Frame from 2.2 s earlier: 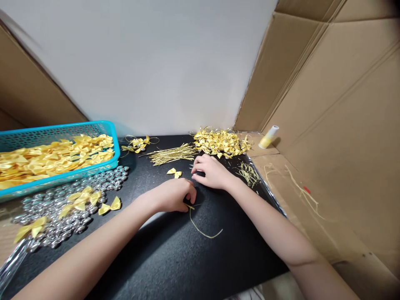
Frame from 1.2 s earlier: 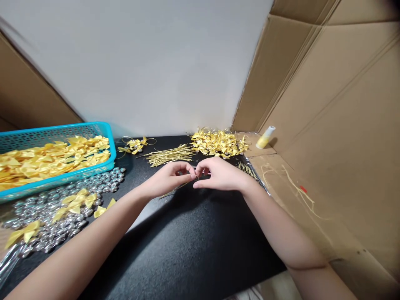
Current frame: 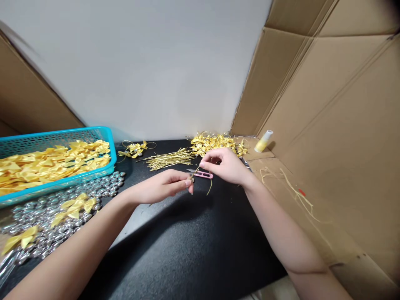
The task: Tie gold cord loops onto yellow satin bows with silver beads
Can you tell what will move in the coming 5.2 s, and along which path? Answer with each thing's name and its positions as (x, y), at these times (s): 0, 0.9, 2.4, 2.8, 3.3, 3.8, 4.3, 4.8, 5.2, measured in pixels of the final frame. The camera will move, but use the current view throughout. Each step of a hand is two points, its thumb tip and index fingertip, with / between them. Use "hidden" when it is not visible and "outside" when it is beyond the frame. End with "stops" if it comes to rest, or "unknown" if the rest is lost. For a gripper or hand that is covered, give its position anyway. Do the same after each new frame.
yellow satin bow: (171, 177) (171, 177) (171, 177) (172, 176) (169, 179) (174, 197) (188, 208) (188, 212) (188, 213)
gold cord piece: (190, 184) (187, 174) (175, 195) stops
curled yellow thread: (207, 173) (193, 184) (203, 189) stops
left hand: (194, 184)/(190, 196) (188, 174)/(182, 188) (166, 188)/(168, 182) (171, 177)/(170, 176) (172, 180)/(172, 180) (177, 203)/(175, 198) (189, 213)/(185, 212) (187, 211)/(183, 214) (189, 211)/(189, 211)
right hand: (201, 165)/(202, 170) (192, 181)/(196, 188) (217, 199)/(220, 199) (173, 180)/(175, 178) (175, 179)/(176, 184) (208, 185)/(208, 186) (187, 217)/(194, 221) (191, 219)/(195, 223) (200, 200)/(199, 205)

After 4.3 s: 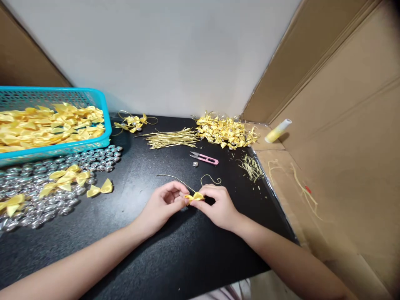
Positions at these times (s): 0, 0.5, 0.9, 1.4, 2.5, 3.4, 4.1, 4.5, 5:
yellow satin bow: (194, 197) (193, 200) (194, 201) (195, 206) (189, 196) (191, 196) (188, 191) (189, 193) (188, 197)
left hand: (191, 199)/(187, 196) (189, 196)/(185, 199) (191, 197)/(191, 196) (187, 207)/(191, 212) (188, 196)/(180, 198) (189, 201)/(188, 206) (185, 193)/(186, 206) (188, 197)/(186, 212) (188, 201)/(189, 187)
right hand: (189, 202)/(195, 206) (192, 205)/(197, 209) (203, 186)/(202, 191) (197, 205)/(196, 205) (229, 165)/(228, 178) (188, 199)/(193, 202) (192, 199)/(196, 202) (192, 200)/(196, 201) (193, 199)/(196, 205)

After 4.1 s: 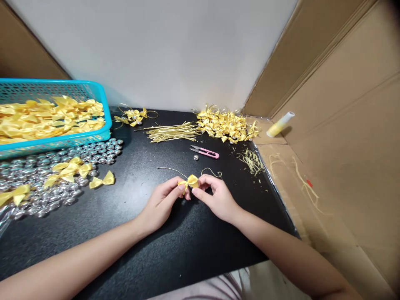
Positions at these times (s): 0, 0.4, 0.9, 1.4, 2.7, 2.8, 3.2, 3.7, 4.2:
yellow satin bow: (188, 182) (189, 184) (188, 188) (189, 190) (193, 193) (192, 194) (191, 191) (189, 186) (187, 185)
left hand: (185, 185)/(186, 198) (188, 188)/(186, 203) (189, 192)/(190, 179) (191, 194)/(196, 191) (192, 197)/(199, 188) (192, 197)/(200, 191) (191, 193)/(197, 187) (191, 187)/(194, 182) (192, 188)/(194, 180)
right hand: (192, 190)/(196, 193) (192, 191)/(196, 193) (193, 191)/(196, 196) (193, 191)/(197, 197) (199, 190)/(195, 197) (197, 191)/(195, 200) (196, 192)/(190, 198) (206, 155)/(207, 147) (215, 163)/(211, 164)

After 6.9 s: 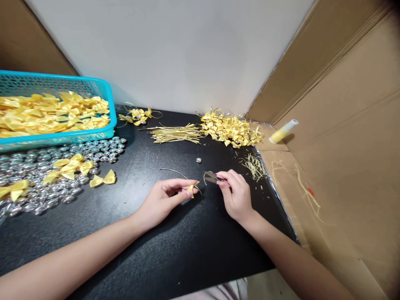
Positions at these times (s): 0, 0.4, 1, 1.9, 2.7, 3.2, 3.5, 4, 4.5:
yellow satin bow: (193, 188) (184, 180) (180, 178) (190, 205) stops
pink thread snips: (217, 179) (228, 162) (222, 163) (224, 166) stops
curled yellow thread: (209, 172) (209, 172) (209, 172) (225, 172) (262, 210) (275, 211) (274, 210) (283, 197) (284, 176)
left hand: (196, 193)/(197, 185) (187, 184)/(189, 181) (181, 180)/(185, 177) (190, 198)/(197, 193) (260, 205)/(249, 209) (264, 195)/(256, 199) (268, 196)/(262, 198) (259, 190)/(253, 180) (196, 195)/(199, 193)
right hand: (220, 180)/(215, 180) (229, 166)/(225, 161) (228, 168)/(220, 160) (236, 161)/(233, 167) (274, 205)/(266, 199) (291, 242)/(293, 244) (289, 206)/(287, 195) (292, 180)/(285, 181) (285, 159)/(285, 155)

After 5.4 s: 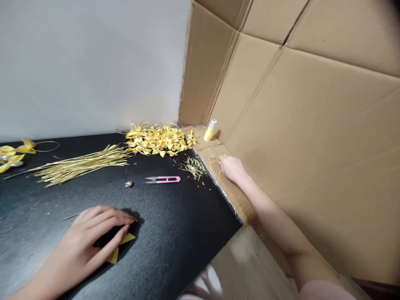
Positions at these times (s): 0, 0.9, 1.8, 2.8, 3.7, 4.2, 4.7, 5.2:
gold cord piece: (75, 215) (75, 215) (75, 215) (112, 214) (101, 214) (128, 184) (150, 179) (121, 201)
left hand: (126, 231)/(134, 228) (124, 233)/(133, 227) (124, 233)/(132, 229) (96, 221)/(103, 217) (72, 243)/(76, 237) (116, 267)/(118, 215) (122, 211)/(128, 203) (114, 227)/(117, 221)

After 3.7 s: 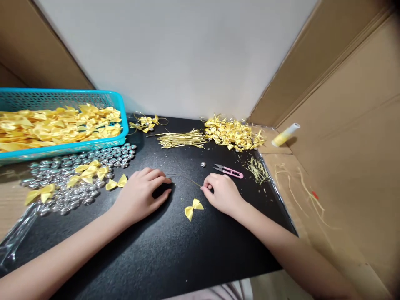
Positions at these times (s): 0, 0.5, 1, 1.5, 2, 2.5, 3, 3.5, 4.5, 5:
yellow satin bow: (193, 208) (193, 208) (193, 208) (193, 208) (205, 208) (207, 200) (209, 202) (211, 201) (209, 200) (201, 193)
pink thread snips: (229, 171) (229, 171) (229, 171) (229, 171) (229, 171) (229, 171) (229, 171) (229, 171) (229, 169) (215, 198)
gold cord piece: (186, 178) (212, 163) (227, 165) (206, 175) stops
left hand: (171, 189)/(171, 185) (189, 221)/(195, 183) (201, 182)/(203, 177) (194, 191)/(194, 188) (199, 205)/(198, 207) (200, 198)/(198, 203) (201, 202)/(200, 205) (202, 203)/(201, 206) (198, 202)/(198, 206) (194, 195)/(192, 204)
right hand: (204, 187)/(206, 191) (226, 177)/(226, 177) (229, 179)/(226, 173) (218, 195)/(217, 190) (207, 214)/(208, 205) (210, 200)/(211, 202) (210, 202)/(209, 201) (211, 199)/(212, 206) (229, 170)/(231, 169) (217, 206)/(216, 200)

